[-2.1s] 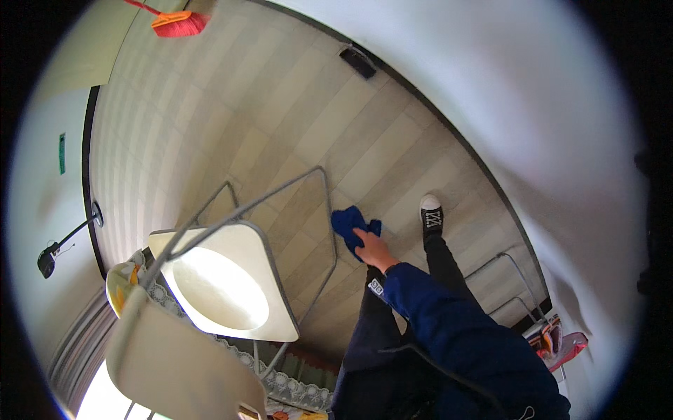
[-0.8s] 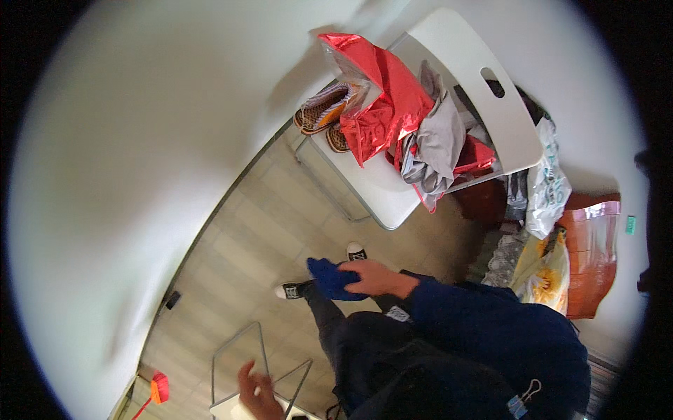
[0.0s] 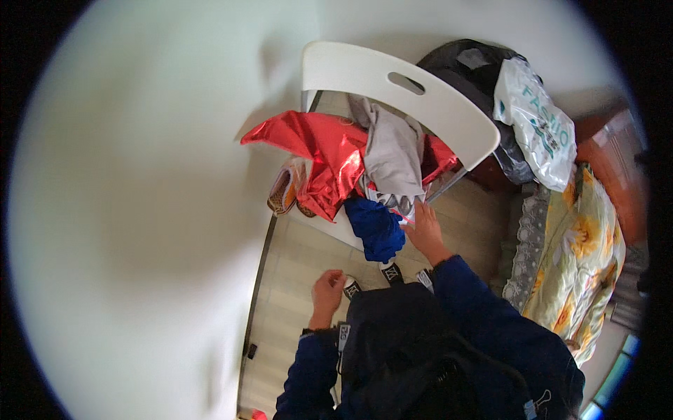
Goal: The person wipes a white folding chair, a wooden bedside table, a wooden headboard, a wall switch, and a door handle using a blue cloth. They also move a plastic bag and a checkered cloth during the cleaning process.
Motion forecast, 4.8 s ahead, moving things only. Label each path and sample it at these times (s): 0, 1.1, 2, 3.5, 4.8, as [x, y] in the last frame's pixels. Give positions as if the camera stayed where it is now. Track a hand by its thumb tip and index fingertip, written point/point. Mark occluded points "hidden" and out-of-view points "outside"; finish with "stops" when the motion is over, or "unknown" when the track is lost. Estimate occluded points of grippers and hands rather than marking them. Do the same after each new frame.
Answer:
orange slipper: [286, 187] [286, 187] [286, 187] [366, 285] [407, 147]
shiny red bag: [321, 155] [339, 144] [324, 157] [319, 153] [333, 164]
grey cloth and red bag bundle: [397, 155] [409, 162] stops
left hand: [343, 278]/[339, 274] [354, 205]/[344, 195] [320, 275]/[316, 274] [314, 159]/[289, 163] [292, 182]/[278, 163]
right hand: [402, 226]/[417, 200] [409, 211]/[430, 188] [381, 243]/[381, 236] [382, 299]/[380, 275] [453, 185]/[450, 173]

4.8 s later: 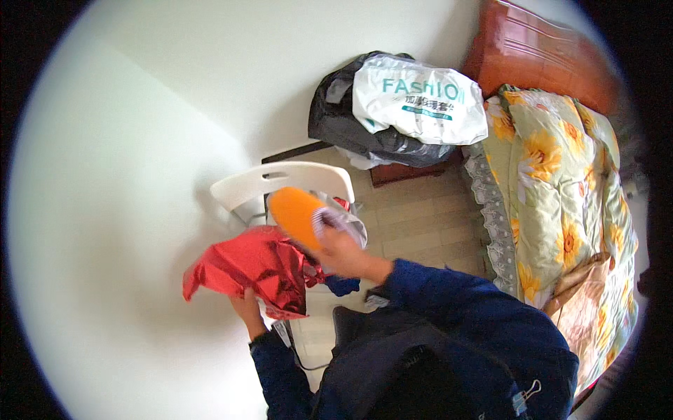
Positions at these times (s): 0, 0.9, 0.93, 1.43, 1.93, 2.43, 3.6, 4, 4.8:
orange slipper: [310, 220] [263, 303] [263, 303] [252, 293] [199, 260] [210, 285] [614, 298] [579, 307] [579, 307]
shiny red bag: [258, 269] [278, 269] [279, 270] [226, 302] [239, 256] [363, 338] [616, 312] [597, 314] [597, 314]
grey cloth and red bag bundle: [349, 223] [316, 218] [318, 219] [293, 244] [358, 209] [495, 290] [576, 350] stops
left hand: [247, 286]/[236, 278] [260, 317]/[255, 310] [261, 318]/[256, 311] [254, 307]/[251, 301] [182, 287]/[177, 274] [224, 329]/[216, 285] [605, 299]/[603, 291] [555, 286]/[550, 285] [329, 339]/[331, 340]
right hand: [315, 252]/[316, 241] [313, 218]/[326, 194] [315, 216]/[329, 192] [271, 292]/[264, 279] [388, 204]/[377, 198] [532, 297]/[531, 292] [494, 402]/[491, 402] [522, 369]/[518, 367] [500, 289]/[502, 283]

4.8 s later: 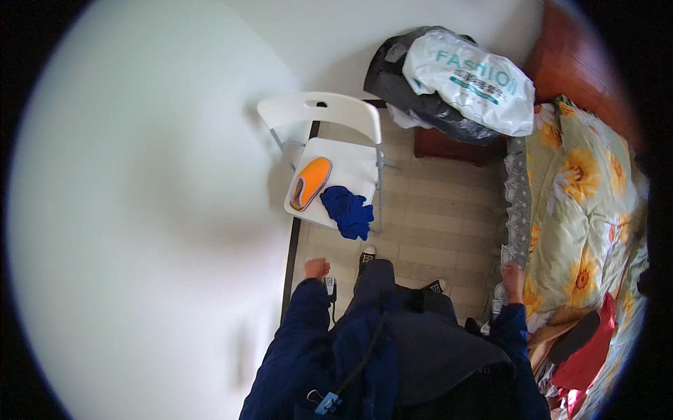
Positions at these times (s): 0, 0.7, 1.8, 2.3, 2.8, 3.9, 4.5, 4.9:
blue cloth: [348, 211] [348, 211] [348, 211] [348, 211] [346, 199] [313, 170] [318, 163] [325, 154]
orange slipper: [311, 182] [312, 177] [591, 273] stops
left hand: [323, 256]/[324, 258] [317, 184]/[313, 189] [402, 241]/[398, 243] [295, 225]/[293, 225] [294, 203]/[294, 203] stops
right hand: [506, 271]/[509, 267] [406, 266]/[416, 263] [542, 275]/[546, 277] [380, 246]/[384, 240] [345, 223]/[341, 204] [315, 178]/[307, 169] [313, 170]/[306, 165] [323, 142]/[318, 138]

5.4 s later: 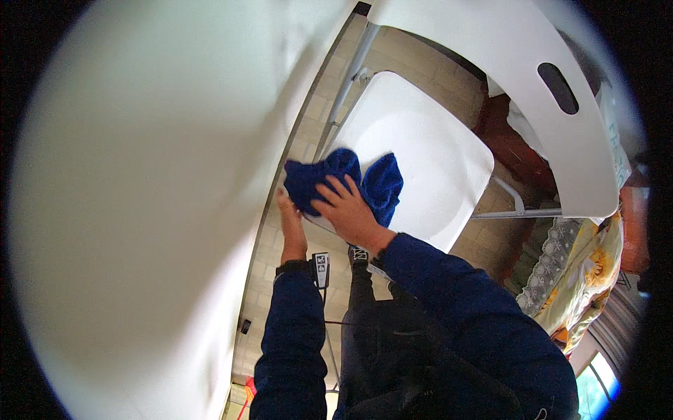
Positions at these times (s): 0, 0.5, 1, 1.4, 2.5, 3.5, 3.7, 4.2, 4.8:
blue cloth: [345, 184] [344, 173] [336, 210] [408, 249] [413, 163] [445, 228] [439, 251] [446, 231] [422, 151]
white folding chair: [405, 163] [405, 163] [405, 163] [405, 163] [410, 175] [412, 177] [424, 191] [422, 193] [424, 197]
left hand: [283, 196]/[282, 185] [290, 253]/[290, 249] [262, 219]/[255, 214] [341, 187]/[306, 168] [336, 209]/[302, 172] [334, 209]/[304, 171] [338, 214]/[314, 171] [341, 219]/[319, 175] [341, 219]/[320, 175]
right hand: [329, 214]/[316, 204] [315, 187]/[308, 177] [338, 236]/[323, 239] [419, 282]/[411, 282] [399, 183]/[394, 163] [440, 236]/[458, 218] [434, 261]/[448, 243] [456, 219]/[482, 212] [398, 130]/[402, 106]

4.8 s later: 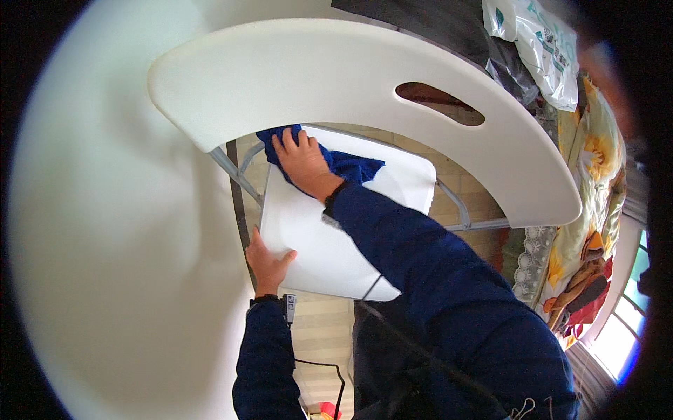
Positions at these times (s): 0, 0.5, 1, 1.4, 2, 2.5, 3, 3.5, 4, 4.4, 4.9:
blue cloth: [324, 157] [314, 200] [399, 181] [399, 244] [478, 218] [468, 250] [461, 246] [414, 296] [348, 227] [450, 274] [222, 134]
left hand: [292, 253]/[254, 227] [295, 252]/[254, 226] [289, 252]/[251, 226] [287, 249]/[248, 225] [288, 247]/[251, 223] [285, 248]/[250, 223] [276, 249]/[242, 226] [275, 249]/[242, 227] [282, 248]/[246, 227] [291, 246]/[251, 227] [301, 242]/[257, 224]
right hand: [290, 154]/[279, 132] [287, 218]/[276, 204] [406, 171]/[420, 156] [390, 250]/[415, 240] [469, 248]/[487, 224] [475, 245]/[478, 228] [463, 247]/[461, 228] [417, 292]/[415, 274] [348, 247]/[335, 238] [440, 284]/[434, 276] [271, 188]/[237, 187]

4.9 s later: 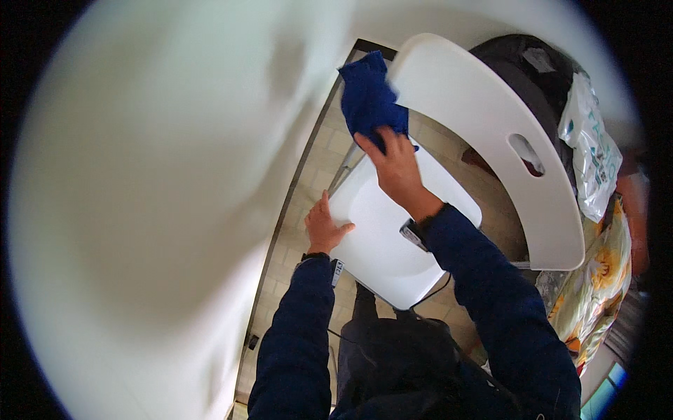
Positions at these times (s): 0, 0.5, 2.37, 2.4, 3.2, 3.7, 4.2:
blue cloth: [373, 101] [360, 208] [399, 111] [408, 106] [534, 156] [479, 104] [532, 248]
left hand: [351, 226]/[323, 191] [355, 226]/[323, 192] [352, 224]/[331, 194] [350, 225]/[329, 194] [343, 228]/[322, 194] [342, 227]/[319, 196] [334, 223]/[315, 190]
right hand: [381, 161]/[362, 143] [358, 200]/[345, 185] [427, 107]/[408, 91] [443, 119]/[426, 104] [538, 179]/[543, 158] [496, 131]/[500, 108] [539, 265]/[557, 265]

